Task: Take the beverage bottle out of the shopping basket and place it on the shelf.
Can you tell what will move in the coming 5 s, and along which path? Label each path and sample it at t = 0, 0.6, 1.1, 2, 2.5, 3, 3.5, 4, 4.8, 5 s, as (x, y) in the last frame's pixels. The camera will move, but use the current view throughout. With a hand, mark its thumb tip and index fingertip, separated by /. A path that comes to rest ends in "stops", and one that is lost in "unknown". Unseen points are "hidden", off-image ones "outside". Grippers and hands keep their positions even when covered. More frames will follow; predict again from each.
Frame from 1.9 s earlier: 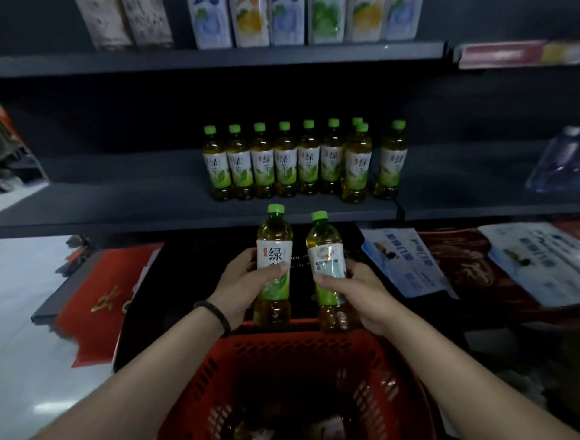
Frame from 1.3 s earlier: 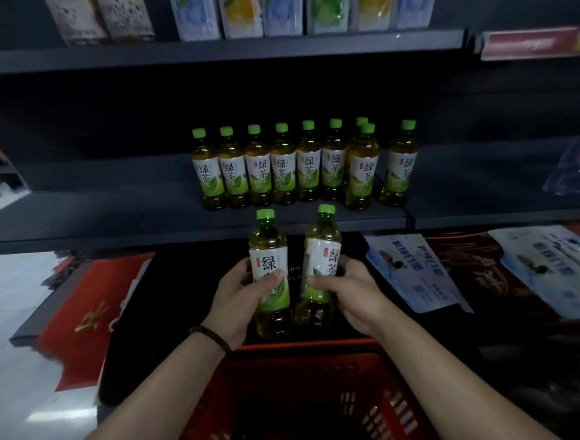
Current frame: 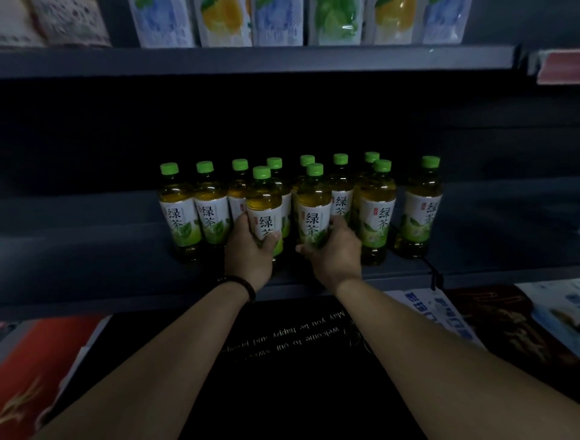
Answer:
left hand: (276, 231)/(259, 215) outside outside outside outside outside outside outside outside outside
right hand: (299, 251)/(324, 223) (287, 435)/(294, 417) outside outside outside outside outside outside outside outside

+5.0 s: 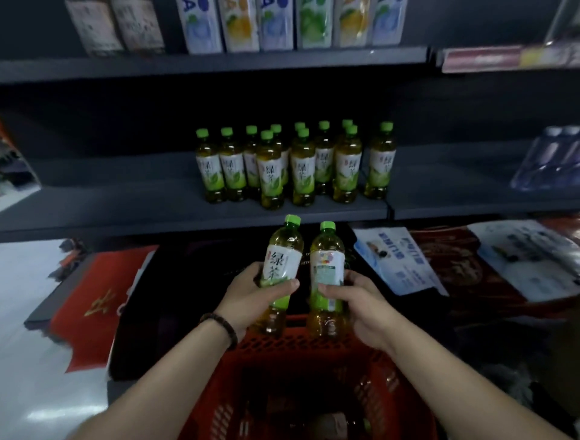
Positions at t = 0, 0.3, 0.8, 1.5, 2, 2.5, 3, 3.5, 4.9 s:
green tea bottle: (280, 272) (263, 253) (238, 229) (202, 168) (205, 172) (205, 177) stops
green tea bottle: (327, 279) (322, 263) (295, 245) (231, 167) stops
green tea bottle: (326, 425) (326, 425) (326, 425) (326, 425) (326, 425) (326, 425) (326, 425) (318, 421) (268, 389)
left hand: (300, 283)/(285, 269) (285, 252)/(268, 243) (258, 238)/(246, 229) (211, 177)/(200, 168) (215, 186)/(199, 173) (216, 216)/(214, 211) (271, 362)/(270, 354) (277, 420)/(274, 415) (269, 410)/(257, 411)
right hand: (317, 292)/(321, 278) (298, 271)/(309, 255) (282, 267)/(298, 238) (226, 183)/(237, 163) (227, 187)/(243, 167) (235, 264)/(243, 249) (305, 389)/(306, 381) outside/(340, 396) (285, 390)/(287, 386)

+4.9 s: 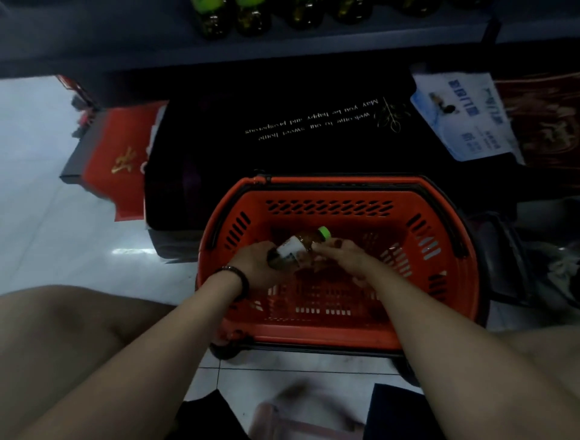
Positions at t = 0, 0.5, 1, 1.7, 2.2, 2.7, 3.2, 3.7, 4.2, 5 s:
green tea bottle: (293, 252) (270, 246) (275, 260) (279, 248) (272, 183) (234, 99) (123, 23) outside outside outside
green tea bottle: hidden (307, 267) (301, 308) (312, 281) (334, 212) (315, 126) (215, 28) outside outside outside
left hand: (294, 270)/(282, 269) (277, 264)/(266, 255) (281, 274)/(270, 265) (286, 265)/(273, 255) (291, 189)/(281, 180) (257, 96)/(249, 96) (153, 35)/(153, 32) outside outside (96, 19)/(88, 30)
right hand: (311, 254)/(312, 251) (326, 285)/(324, 259) (328, 310)/(328, 307) (311, 303)/(321, 294) (329, 234)/(317, 228) (284, 157)/(298, 124) (180, 57)/(204, 19) (143, 23)/outside outside (150, 43)/(152, 11)

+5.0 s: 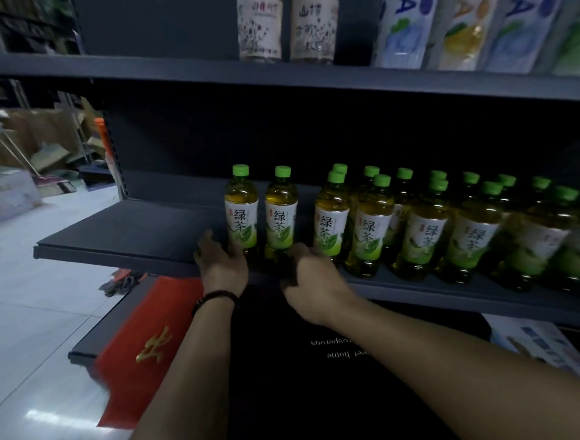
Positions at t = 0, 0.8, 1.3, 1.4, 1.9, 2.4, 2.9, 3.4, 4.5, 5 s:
green tea bottle: (423, 231) (423, 231) (423, 231) (423, 231) (423, 231) (423, 231) (423, 231) (423, 231) (435, 231) (446, 232)
green tea bottle: (473, 234) (473, 234) (473, 234) (473, 234) (473, 234) (473, 234) (473, 234) (473, 234) (477, 234) (488, 235)
green tea bottle: (538, 240) (538, 240) (548, 238) (538, 238) (519, 240) stops
green tea bottle: (571, 254) (571, 254) (571, 254) outside (566, 243) (544, 241) (536, 239) (533, 239) (553, 244) (553, 244)
left hand: (231, 246)/(213, 247) (527, 317)/(513, 306) (562, 281)/(510, 260) (560, 278)/(508, 260) (533, 270)/(493, 263) (536, 286)/(504, 262) (529, 286)/(493, 255) (530, 285)/(497, 259) (439, 261)/(421, 236) (441, 268)/(420, 246)
right hand: (286, 283)/(292, 254) outside outside (579, 272)/outside (558, 275)/(577, 261) (548, 281)/(557, 265) (539, 278)/(552, 264) (532, 276)/(549, 263) (475, 266)/(491, 259) (482, 270)/(496, 267)

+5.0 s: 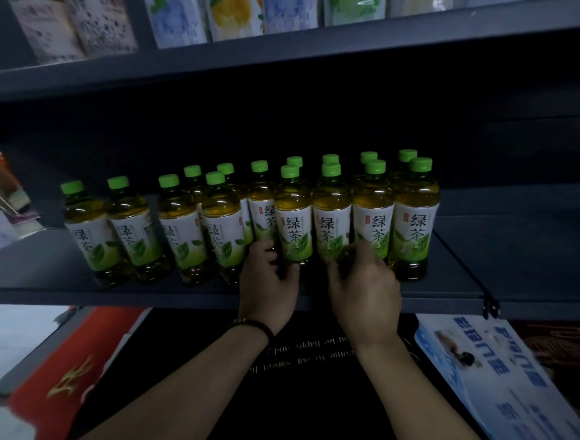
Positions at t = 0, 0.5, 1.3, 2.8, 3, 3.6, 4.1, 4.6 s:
green tea bottle: (182, 230) (179, 229) (183, 230) (219, 226) stops
green tea bottle: (225, 230) (220, 227) (250, 227) stops
green tea bottle: (92, 235) (92, 235) (92, 235) (92, 235) (92, 235) (102, 231) (115, 233) (156, 228)
green tea bottle: (135, 230) (135, 230) (135, 230) (135, 230) (135, 230) (142, 227) (156, 228) (189, 227)
left hand: (297, 263)/(277, 241) (192, 259)/(165, 241) (188, 256)/(174, 237) (226, 253)/(210, 234) (231, 253)/(213, 234) (102, 269)/(83, 263) (120, 255)/(105, 248) (162, 252)/(145, 244)
right hand: (331, 261)/(347, 254) (220, 268)/(245, 254) (228, 254)/(262, 248) (245, 254)/(269, 242) (246, 254)/(275, 249) (122, 261)/(165, 237) (133, 256)/(159, 247) (166, 258)/(199, 236)

